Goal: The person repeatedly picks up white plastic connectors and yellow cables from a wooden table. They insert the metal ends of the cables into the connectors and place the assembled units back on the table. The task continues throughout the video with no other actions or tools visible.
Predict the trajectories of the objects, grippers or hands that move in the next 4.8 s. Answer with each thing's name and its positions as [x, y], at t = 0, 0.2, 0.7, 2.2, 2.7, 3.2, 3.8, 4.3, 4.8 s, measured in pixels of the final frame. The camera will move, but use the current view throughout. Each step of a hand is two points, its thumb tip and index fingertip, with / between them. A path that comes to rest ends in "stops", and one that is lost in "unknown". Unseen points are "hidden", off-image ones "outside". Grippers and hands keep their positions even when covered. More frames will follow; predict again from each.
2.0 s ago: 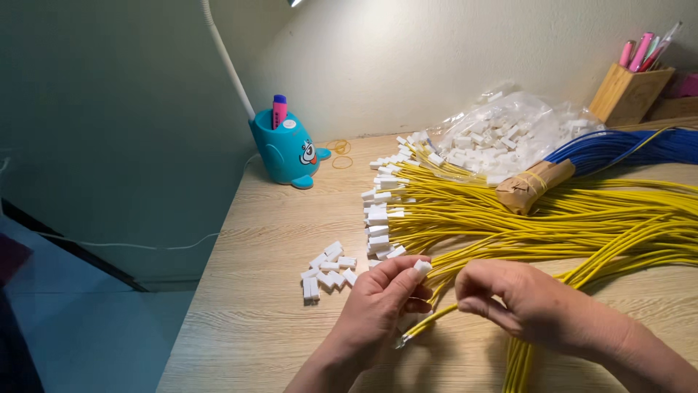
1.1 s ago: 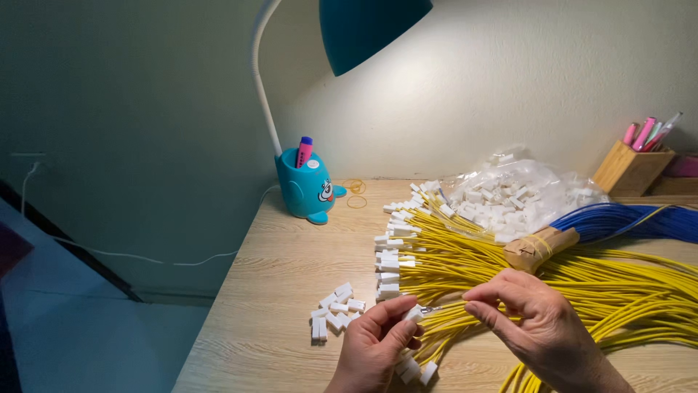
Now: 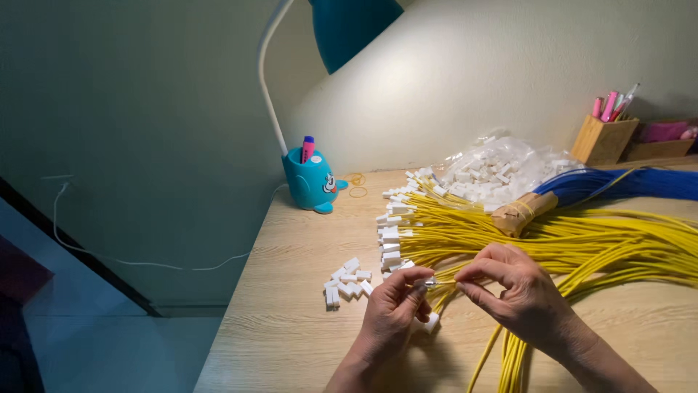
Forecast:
yellow cable: [493, 336] [493, 336] [493, 336] [493, 336] [493, 336] [480, 359] [453, 312] [475, 266] [466, 272]
left hand: [426, 285]/[431, 274] [424, 286]/[429, 274] [424, 285]/[429, 276] [432, 296]/[432, 287] [434, 296]/[425, 271] [345, 272]/[351, 259] [368, 285]/[367, 288] [410, 278]/[415, 263] [398, 271]/[398, 269]
right hand: [459, 287]/[458, 282] [463, 290]/[462, 283] [462, 291]/[461, 284] [450, 294]/[453, 291] [449, 295]/[450, 292] [491, 389]/[479, 374] [456, 321]/[457, 320] [478, 280]/[470, 273] [473, 285]/[468, 277]

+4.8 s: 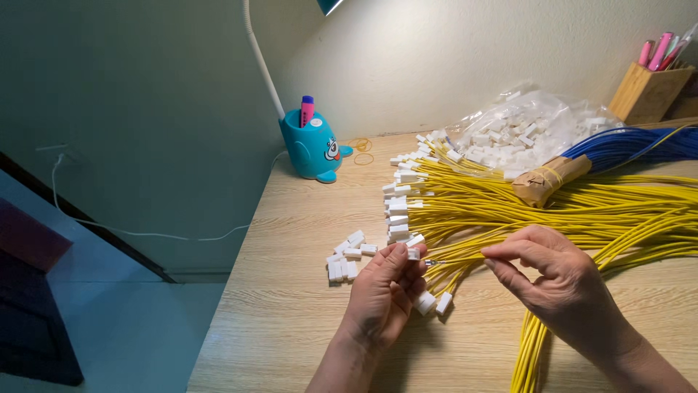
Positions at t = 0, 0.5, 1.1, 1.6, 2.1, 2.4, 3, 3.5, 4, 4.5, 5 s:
white plastic connector: [413, 254] [421, 258] [438, 268] [437, 270] [441, 268] [441, 268] hidden hidden hidden hidden hidden
yellow cable: [487, 257] [488, 256] [478, 268] [470, 273] [470, 269] [469, 271] hidden hidden hidden hidden hidden
white plastic connector: hidden hidden hidden hidden hidden hidden hidden hidden [423, 252] [435, 259] [434, 257]
yellow cable: hidden hidden hidden hidden hidden hidden hidden [523, 346] [501, 334] [492, 269] [506, 260]
left hand: [405, 247]/[405, 244] [411, 251]/[414, 252] [432, 262]/[425, 265] [436, 265]/[424, 263] [435, 265]/[427, 262] [436, 265]/[427, 263] [367, 242]/[375, 227] [375, 251]/[371, 254] [423, 259]/[426, 244] [436, 267]/[439, 251] [433, 264]/[435, 248]
right hand: [490, 264]/[485, 255] [490, 262]/[487, 252] [478, 274]/[475, 261] [467, 276]/[471, 271] [470, 270]/[468, 267] [465, 274]/[467, 271] [469, 278]/[460, 242] [526, 378]/[513, 356] [491, 338]/[499, 338] [493, 277]/[483, 268] [509, 268]/[505, 258]

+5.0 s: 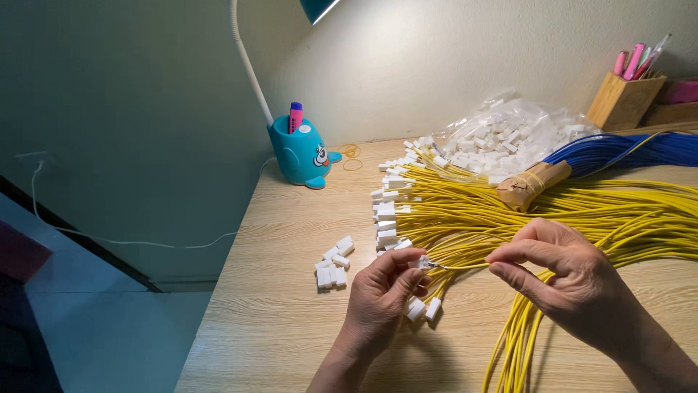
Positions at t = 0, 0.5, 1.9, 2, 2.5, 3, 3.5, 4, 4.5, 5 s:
white plastic connector: [422, 262] [421, 266] [433, 274] [432, 275] [437, 281] [436, 279] [388, 268] [388, 268] [388, 268] hidden
yellow cable: [491, 264] [489, 269] [464, 274] [464, 277] [463, 279] [456, 281] [441, 274] [441, 274] [441, 274] hidden
white plastic connector: hidden hidden hidden hidden hidden hidden hidden hidden [368, 238] [413, 268]
yellow cable: hidden hidden hidden hidden hidden hidden hidden [485, 363] [465, 297] [470, 267]
left hand: [420, 269]/[423, 253] [421, 273]/[426, 257] [433, 282]/[432, 272] [432, 281]/[429, 271] [436, 286]/[435, 275] [433, 282]/[435, 277] [348, 250]/[348, 234] [347, 264]/[349, 254] [369, 243]/[369, 232] [404, 258]/[415, 247]
right hand: [493, 272]/[490, 263] [490, 275]/[488, 269] [459, 277]/[465, 277] [461, 280]/[464, 279] [460, 279]/[465, 281] [450, 281]/[455, 284] [460, 296]/[455, 294] [488, 370]/[485, 362] [465, 299]/[471, 303] [471, 275]/[463, 266]

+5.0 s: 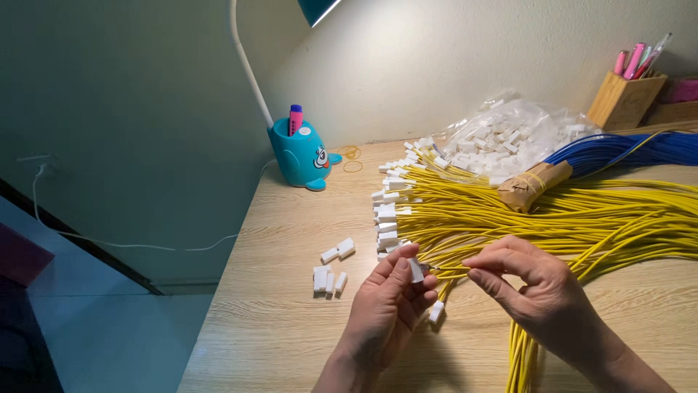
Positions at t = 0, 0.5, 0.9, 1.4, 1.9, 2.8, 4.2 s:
white plastic connector: [414, 270] [412, 267] [418, 273] [424, 278] [431, 281] [435, 279] [426, 356]
yellow cable: [472, 269] [477, 265] [474, 266] [469, 272] [458, 282] [465, 284] [483, 289]
left hand: [405, 260]/[416, 249] [401, 254]/[410, 266] [408, 259]/[417, 271] [416, 263]/[415, 275] [424, 267]/[419, 277] [433, 281]/[430, 268] [351, 258]/[349, 253]
right hand: [472, 277]/[465, 268] [482, 271]/[474, 261] [479, 273]/[471, 263] [479, 274]/[469, 265] [460, 283]/[459, 277] [462, 286]/[464, 281] [513, 392]/[507, 388]

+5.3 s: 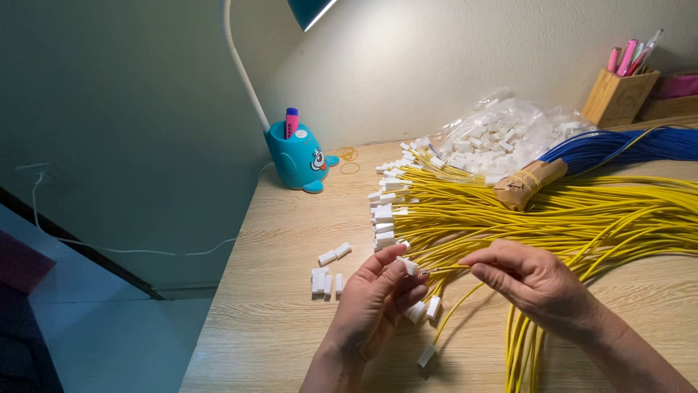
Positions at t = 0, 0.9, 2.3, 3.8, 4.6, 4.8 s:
white plastic connector: [408, 265] [413, 265] [415, 272] [429, 283] [407, 338] [407, 338]
yellow cable: [471, 265] [479, 258] [473, 266] [447, 286] [456, 320] [456, 320]
white plastic connector: [342, 250] [342, 250] [342, 250] [342, 250] [423, 283] [449, 294]
left hand: [403, 263]/[404, 249] [409, 266]/[410, 255] [404, 264]/[416, 262] [430, 280]/[432, 273] [368, 243]/[363, 240] [449, 305]/[453, 300]
right hand: [475, 274]/[463, 266] [483, 266]/[479, 259] [480, 273]/[470, 263] [445, 290]/[447, 286] [502, 381]/[496, 374] [521, 370]/[496, 371]

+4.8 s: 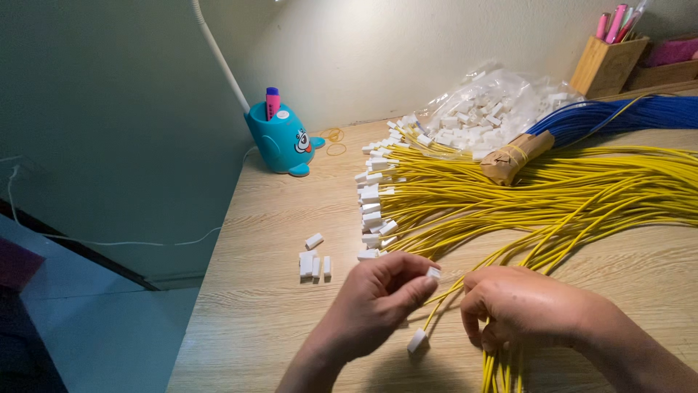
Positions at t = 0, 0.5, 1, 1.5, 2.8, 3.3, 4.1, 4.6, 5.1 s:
white plastic connector: [433, 273] [413, 259] [394, 248] [396, 250] [415, 266] [421, 269] [421, 270] [417, 307] [413, 347]
yellow cable: [486, 344] [478, 321] [429, 261] [466, 235] [455, 260] [451, 265] [440, 271] [437, 306] [436, 333]
left hand: [434, 284]/[439, 279] [405, 251]/[401, 245] [390, 245]/[389, 234] [391, 251]/[389, 235] [407, 266]/[409, 257] [414, 266]/[415, 262] [414, 269]/[414, 262] [400, 260]/[398, 250] [341, 276]/[324, 269]
right hand: [508, 343]/[483, 346] [469, 318]/[480, 319] [430, 267]/[419, 264] [468, 242]/[467, 238] [460, 264]/[453, 257] [452, 267]/[449, 262] [438, 274]/[437, 268] [482, 330]/[461, 303] [443, 339]/[452, 334]

